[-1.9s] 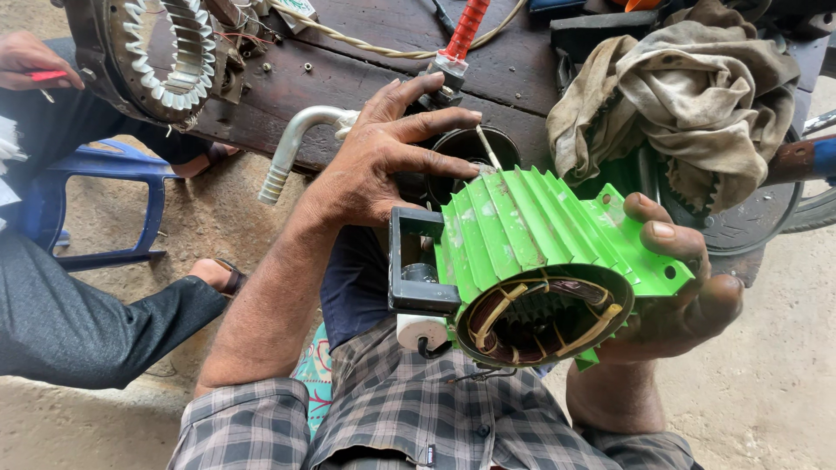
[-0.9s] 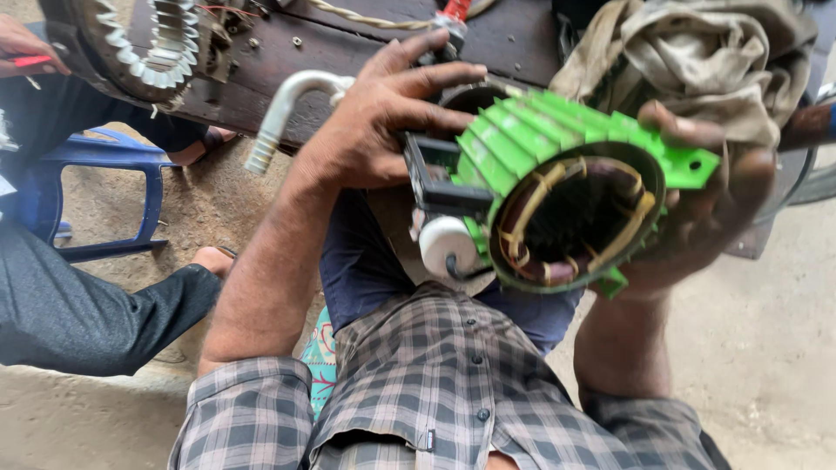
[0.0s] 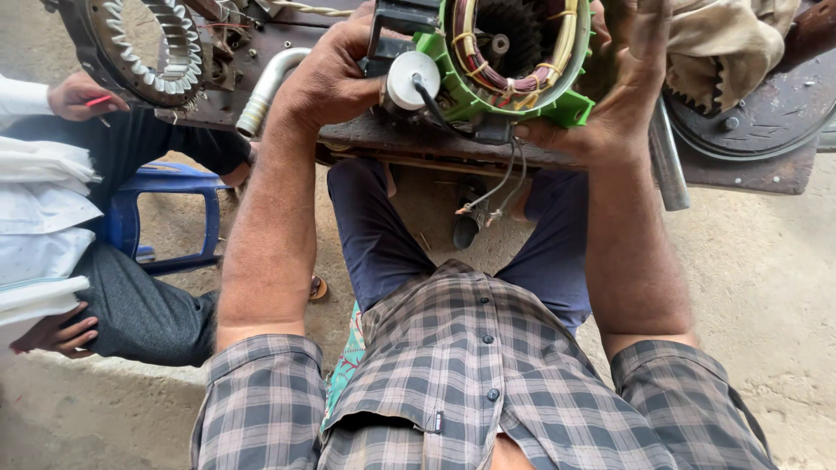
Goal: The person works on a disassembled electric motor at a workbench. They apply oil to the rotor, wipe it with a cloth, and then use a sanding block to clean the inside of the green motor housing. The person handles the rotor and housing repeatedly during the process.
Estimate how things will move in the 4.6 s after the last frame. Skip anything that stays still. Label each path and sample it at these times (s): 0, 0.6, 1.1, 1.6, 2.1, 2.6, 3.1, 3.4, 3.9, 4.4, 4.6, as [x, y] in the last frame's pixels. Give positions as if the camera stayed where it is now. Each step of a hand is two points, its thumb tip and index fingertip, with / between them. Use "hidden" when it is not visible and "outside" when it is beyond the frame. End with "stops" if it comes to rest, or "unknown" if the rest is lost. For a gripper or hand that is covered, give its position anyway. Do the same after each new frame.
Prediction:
green finned motor housing: [507, 55] [497, 57] [461, 66] [474, 70] [490, 72] [566, 165] [377, 223] [283, 218] [309, 200] [340, 170] [340, 164]
rotor and pump body assembly with bent pipe: [500, 47] [500, 47] [500, 47] [500, 47] [500, 47] [500, 47] [500, 47] [500, 47] [432, 77] [440, 72] [415, 13]
left hand: [412, 87]/[420, 52] [404, 82]/[412, 58] [390, 96]/[399, 51] [407, 119]/[420, 64] [395, 101]/[410, 59] [392, 161]/[414, 60] [337, 315]/[278, 230] [284, 282]/[212, 247] [320, 251]/[258, 219] [345, 227]/[285, 181] [347, 213]/[287, 167]
right hand: [524, 137]/outside [510, 136]/outside [470, 161]/[616, 24] [474, 171]/[626, 24] [485, 159]/[669, 5] [755, 250]/[796, 171] [396, 241]/[472, 220] [411, 200]/[467, 154] [435, 101]/[486, 48] [442, 101]/[485, 48] [417, 50]/outside

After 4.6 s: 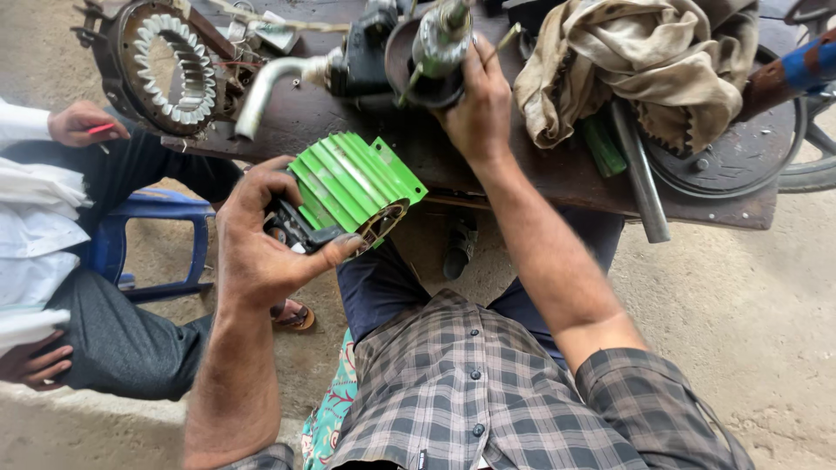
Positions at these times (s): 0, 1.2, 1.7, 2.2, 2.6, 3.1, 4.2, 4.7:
green finned motor housing: [350, 193] [385, 122] [405, 130] [401, 122] [405, 130] [384, 170] stops
dark piece of sandpaper: hidden hidden [496, 137] [432, 135] [456, 174] [507, 186] [455, 194] [464, 213]
left hand: [355, 241]/[299, 195] [389, 108]/[353, 82] [438, 108]/[406, 95] [423, 93]/[395, 77] [439, 113]/[400, 95] [472, 180]/[412, 93] [442, 178]/[470, 153] [466, 219]/[482, 197]

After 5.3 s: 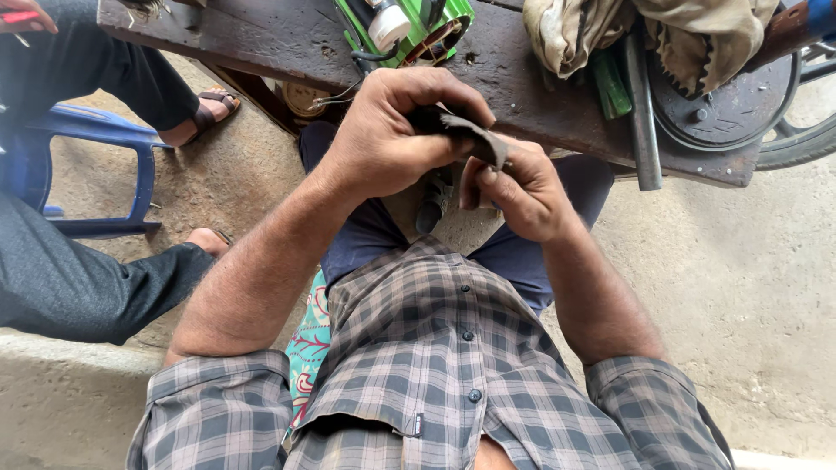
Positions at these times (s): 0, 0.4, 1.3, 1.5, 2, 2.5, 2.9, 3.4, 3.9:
dark piece of sandpaper: [468, 134] [481, 175] [462, 196] [459, 123] [421, 72] [410, 55] [402, 55] [396, 50] [406, 50]
left hand: [470, 142]/[486, 120] [445, 175]/[492, 173] [442, 181]/[482, 156] [399, 119]/[448, 70] [440, 3]/outside outside outside outside outside
right hand: [493, 171]/[471, 178] [537, 184]/[481, 175] [493, 160]/[450, 178] [453, 146]/[448, 143] [421, 105]/[442, 98] [419, 81]/[426, 86] [411, 70]/[421, 81] [416, 76]/[407, 63] [401, 63]/[387, 60]

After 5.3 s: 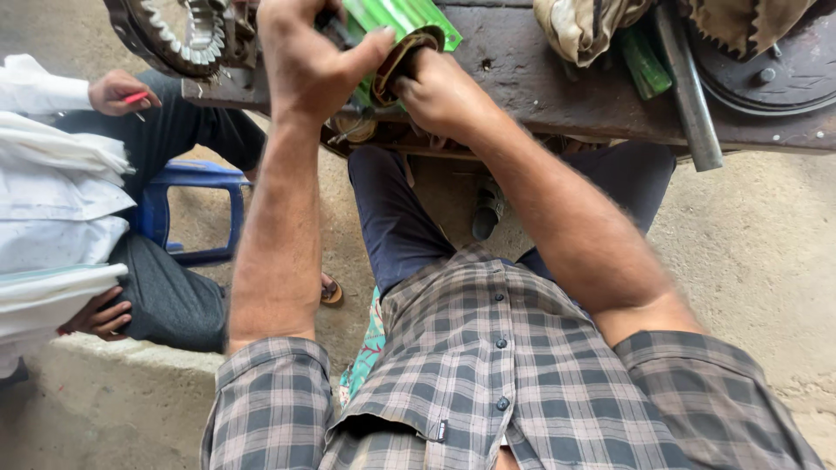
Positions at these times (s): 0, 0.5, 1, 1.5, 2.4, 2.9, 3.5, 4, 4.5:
green finned motor housing: [398, 39] [366, 53] [351, 76] [356, 73] [391, 41] [359, 59] [363, 56] [409, 57] [415, 93]
dark piece of sandpaper: [402, 72] [387, 75] [383, 95] [397, 113] [420, 76] [396, 89] [430, 82] [497, 118] [500, 128]
left hand: [378, 37]/[349, 29] [335, 77]/[302, 89] [322, 116]/[312, 132] [324, 122]/[314, 138] [361, 49]/[324, 61] [335, 106]/[318, 129] [337, 21]/[310, 30] [426, 17]/[411, 13] [451, 91]/[456, 50]
right hand: [392, 73]/[387, 73] [380, 85]/[376, 96] [371, 104]/[378, 112] [370, 102]/[362, 132] [390, 86]/[381, 94] [385, 95]/[371, 105] [450, 119]/[426, 114] [478, 142]/[476, 122] [490, 148]/[490, 135]

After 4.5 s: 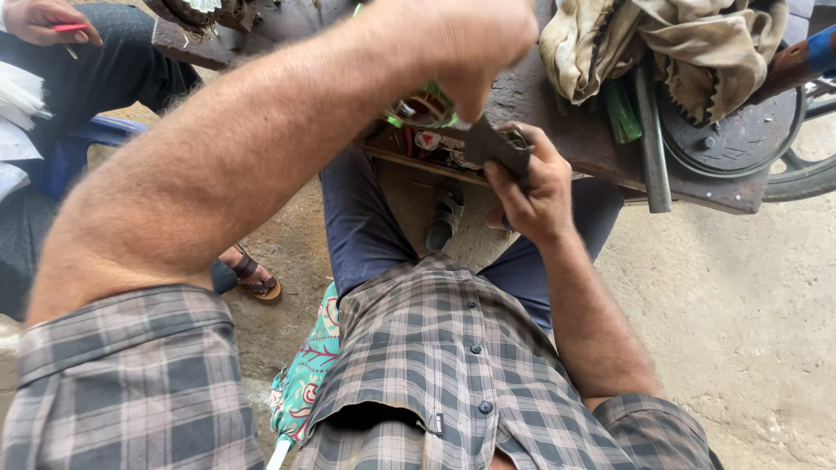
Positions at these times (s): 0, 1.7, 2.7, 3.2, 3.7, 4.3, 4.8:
green finned motor housing: [421, 98] hidden [505, 86] [503, 89] [508, 92] [491, 98] [490, 95]
dark piece of sandpaper: [498, 146] [560, 154] [501, 141] [471, 131] [489, 122] [460, 126] [468, 118]
right hand: [486, 163]/[487, 151] [540, 171]/[550, 149] [484, 177]/[492, 141] [457, 155]/[472, 148] [470, 152]/[480, 137] [453, 147]/[466, 141] [454, 148]/[455, 146]

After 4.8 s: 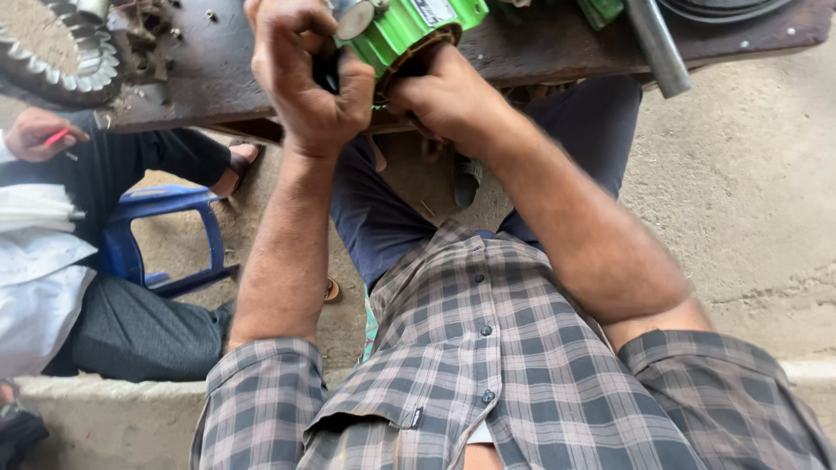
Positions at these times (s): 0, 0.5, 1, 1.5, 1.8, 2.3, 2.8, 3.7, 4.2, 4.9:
green finned motor housing: [411, 33] [408, 33] [422, 25] [431, 9] [428, 7] outside outside [360, 68] [373, 96] [339, 41]
dark piece of sandpaper: [408, 68] [414, 75] [435, 66] [438, 42] [433, 46] [458, 5] [450, 42] [628, 26] outside outside
left hand: [341, 52]/[326, 26] [337, 57]/[319, 47] [372, 10]/[364, 3] [382, 2]/outside outside outside outside [249, 54]/[148, 18] [266, 53]/[219, 34] [233, 16]/[219, 23]
right hand: [404, 107]/[409, 104] [409, 94]/[402, 95] [445, 96]/[446, 75] [427, 77]/[438, 57] [423, 66]/[419, 68] [476, 52]/[481, 57] [445, 73]/[443, 58] [597, 89]/[598, 22] [589, 3]/outside outside

